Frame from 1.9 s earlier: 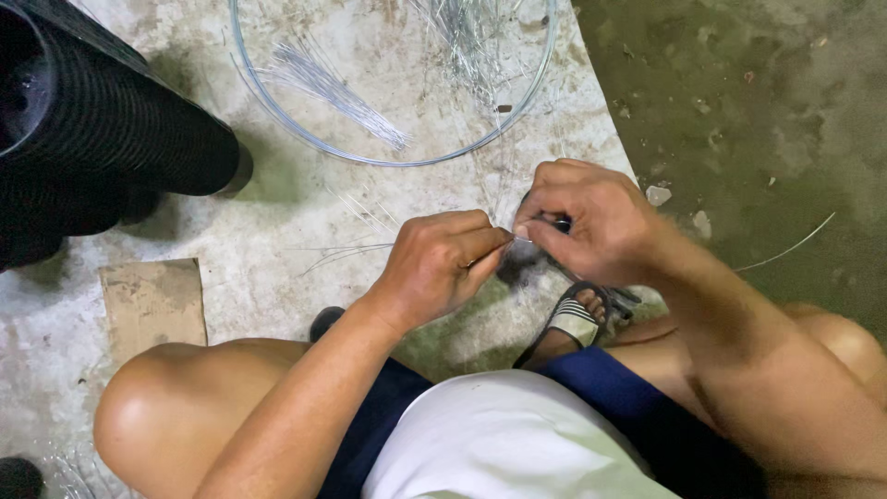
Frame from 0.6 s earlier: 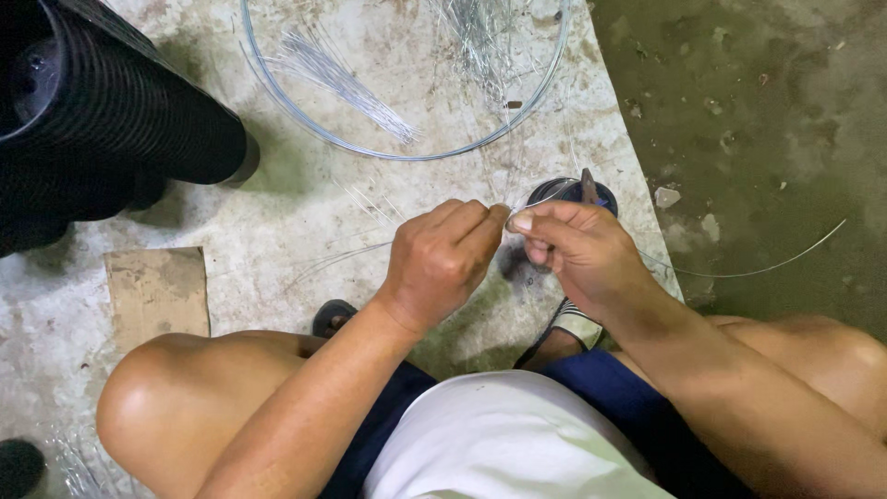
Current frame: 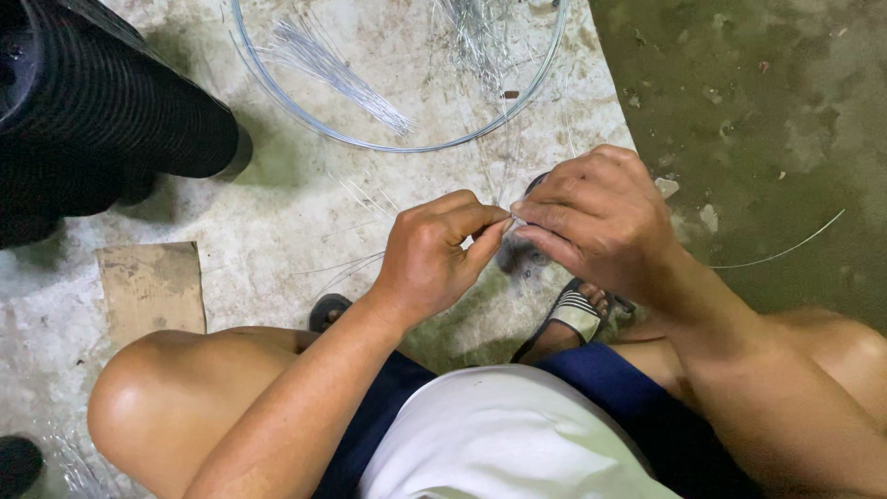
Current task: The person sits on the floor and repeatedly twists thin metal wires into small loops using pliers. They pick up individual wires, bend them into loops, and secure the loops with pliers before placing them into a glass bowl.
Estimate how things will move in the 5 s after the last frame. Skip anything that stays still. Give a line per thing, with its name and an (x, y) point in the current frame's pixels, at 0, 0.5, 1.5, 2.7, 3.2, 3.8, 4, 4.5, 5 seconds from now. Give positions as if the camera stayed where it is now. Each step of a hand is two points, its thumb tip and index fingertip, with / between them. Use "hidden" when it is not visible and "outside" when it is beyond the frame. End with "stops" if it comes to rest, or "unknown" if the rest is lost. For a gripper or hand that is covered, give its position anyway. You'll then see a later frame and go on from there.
bunch of thin wires twisted to a hook: (511, 218) (528, 233) (522, 223) (525, 253) (523, 259) (511, 215) (510, 215) (496, 186) (480, 182)
left hand: (502, 226)/(500, 219) (511, 253)/(518, 237) (503, 244)/(508, 227) (500, 280)/(523, 261) (513, 272)/(508, 267) (516, 239)/(513, 207) (518, 236)/(518, 216) (490, 203)/(489, 192) (473, 200)/(473, 185)
right hand: (523, 231)/(523, 213) (539, 229)/(541, 233) (529, 231)/(533, 216) (535, 270)/(539, 276) (539, 273)/(539, 265) (521, 223)/(518, 225) (519, 219)/(507, 214) (565, 222)/(609, 191) (585, 207)/(623, 187)

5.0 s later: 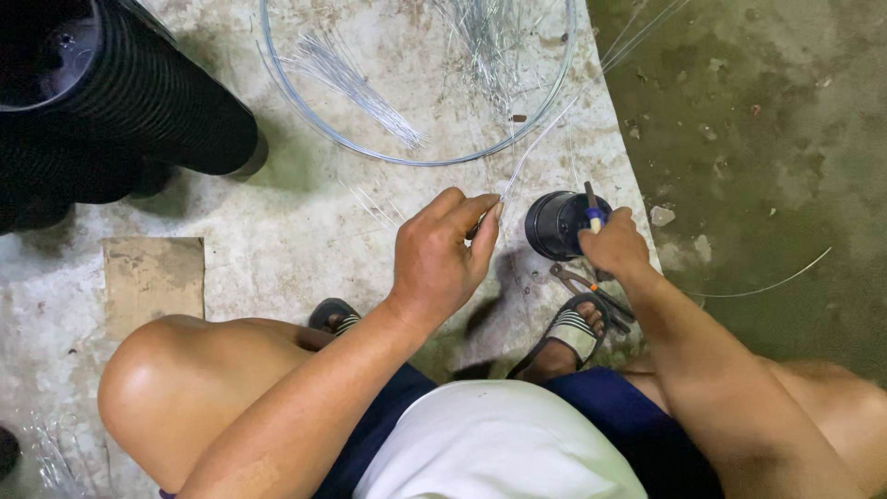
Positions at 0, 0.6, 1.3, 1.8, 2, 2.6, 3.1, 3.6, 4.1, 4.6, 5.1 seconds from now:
pliers with blue and cream handles: (593, 212) (535, 229) (532, 241) stops
left hand: (496, 215)/(497, 201) (478, 207)/(477, 196) (483, 216)/(478, 211) (482, 209)/(478, 210) (480, 207)/(480, 210) (477, 207)/(490, 221) (484, 210)/(494, 221) (482, 212)/(480, 211) (477, 220)/(478, 204) (478, 197)/(494, 213) (482, 203)/(494, 218)
right hand: (585, 232)/(622, 216) (530, 259)/(520, 240) (526, 265)/(530, 259) (526, 271)/(514, 254) (524, 273)/(518, 258) (524, 273)/(515, 260) (526, 273)/(517, 260) (529, 268)/(531, 264) (528, 266)/(535, 266) (531, 268)/(518, 257) (528, 270)/(521, 259)

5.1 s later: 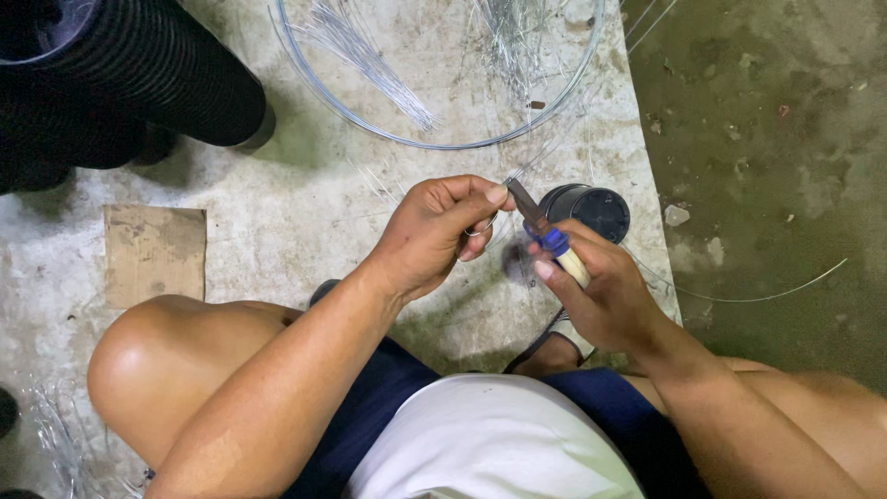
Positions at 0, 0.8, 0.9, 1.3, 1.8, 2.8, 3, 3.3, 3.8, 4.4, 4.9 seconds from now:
pliers with blue and cream handles: (550, 238) (552, 241) (550, 241) (544, 239) (558, 221) (548, 239) (549, 241) (549, 244) (553, 238) (546, 242) (546, 241)
bunch of thin wires twisted to a hook: (509, 184) (505, 189) (505, 189) (501, 190) (498, 170) (509, 179) stops
left hand: (497, 192)/(508, 209) (498, 207)/(495, 206) (496, 206)/(494, 203) (493, 205)/(486, 204) (492, 185)/(489, 181) (482, 218)/(490, 174) (488, 209)/(492, 181) (497, 203)/(499, 195) (495, 202)/(495, 192) (496, 202)/(496, 201) (499, 195)/(505, 208)

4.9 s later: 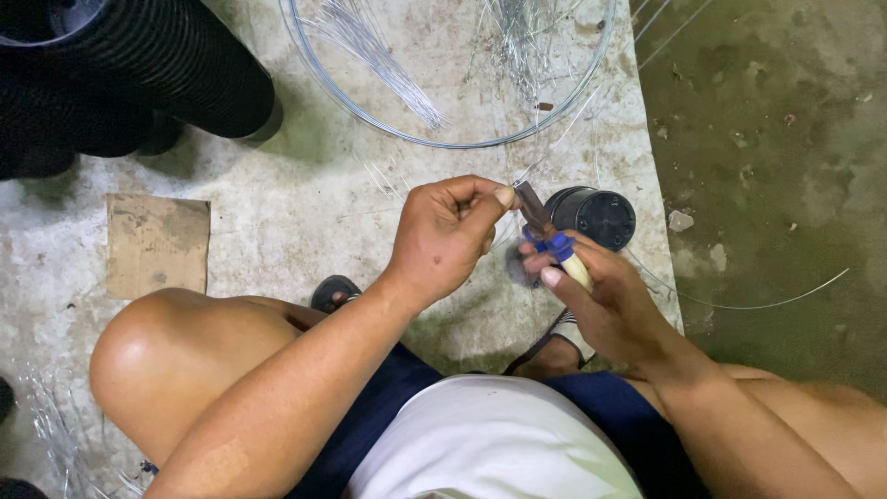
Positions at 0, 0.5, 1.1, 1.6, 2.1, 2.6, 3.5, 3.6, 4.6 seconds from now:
pliers with blue and cream handles: (554, 244) (553, 246) (555, 249) (568, 257) (568, 257) (575, 239) (562, 243) (560, 242) (571, 223)
bunch of thin wires twisted to a hook: (518, 184) (519, 188) (521, 192) (534, 208) (537, 209) (526, 188) (519, 192) (518, 190) (510, 188)
left hand: (509, 196)/(514, 210) (503, 196)/(516, 211) (504, 201)/(514, 217) (511, 214)/(524, 237) (513, 216)/(524, 239) (520, 210)/(525, 215) (512, 211)/(507, 209) (509, 211)/(506, 206) (509, 201)/(516, 208)
right hand: (544, 273)/(531, 264) (543, 272)/(535, 262) (541, 273)/(529, 262) (550, 267)/(549, 256) (550, 269)/(544, 259) (560, 264)/(546, 258) (553, 263)/(548, 253) (551, 266)/(538, 257) (559, 247)/(545, 243)

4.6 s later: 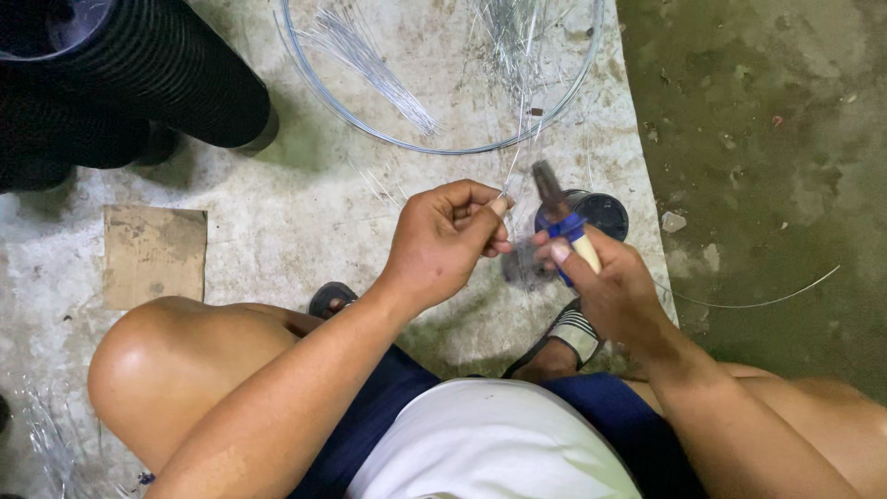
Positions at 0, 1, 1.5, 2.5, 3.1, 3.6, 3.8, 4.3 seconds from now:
pliers with blue and cream handles: (565, 225) (587, 212) (551, 269) (545, 267) (552, 244) (554, 279) (556, 280) (602, 200)
bunch of thin wires twisted to a hook: (504, 191) (535, 237) (517, 232) (482, 180) (485, 209) (405, 157) (379, 151) (423, 171)
left hand: (504, 204)/(511, 211) (521, 236)/(529, 231) (515, 229)/(528, 230) (488, 185)/(502, 178) (479, 174)/(485, 192) (332, 63)/(354, 75) (295, 53)/(317, 52) (317, 58)/(334, 55)
right hand: (555, 248)/(541, 245) (552, 256)/(565, 258) (532, 283)/(539, 265) (521, 289)/(528, 282) (527, 280)/(546, 293) (529, 303)/(529, 298) (529, 304)/(528, 294) (595, 215)/(588, 220)

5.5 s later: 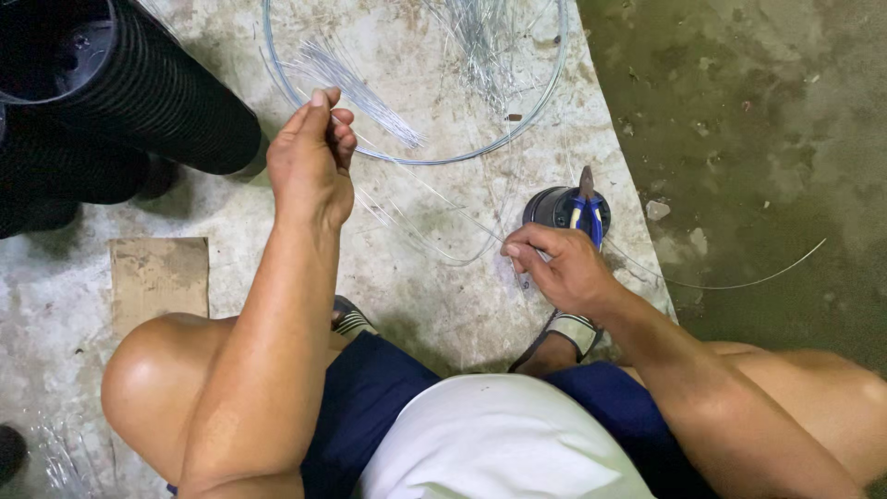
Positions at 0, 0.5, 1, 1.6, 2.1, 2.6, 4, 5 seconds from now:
bunch of thin wires twisted to a hook: (437, 194) (441, 203) hidden hidden hidden hidden (412, 162) (393, 157)
single long thin wire: hidden hidden hidden (503, 221) (503, 221) (506, 230) (613, 172) (536, 218)
left hand: (316, 92)/(337, 92) (345, 99)/(283, 79) (344, 86)/(318, 55) (343, 84)/(318, 50) (391, 97)/(370, 67) (414, 110)/(401, 82) (384, 147)/(354, 141) (363, 139)/(381, 122)
right hand: (513, 249)/(506, 250) (503, 255)/(499, 260) (539, 150)/(531, 157) (506, 227)/(504, 236) (497, 249)/(495, 260) (505, 238)/(502, 250) (604, 186)/(603, 167) (540, 225)/(532, 192)

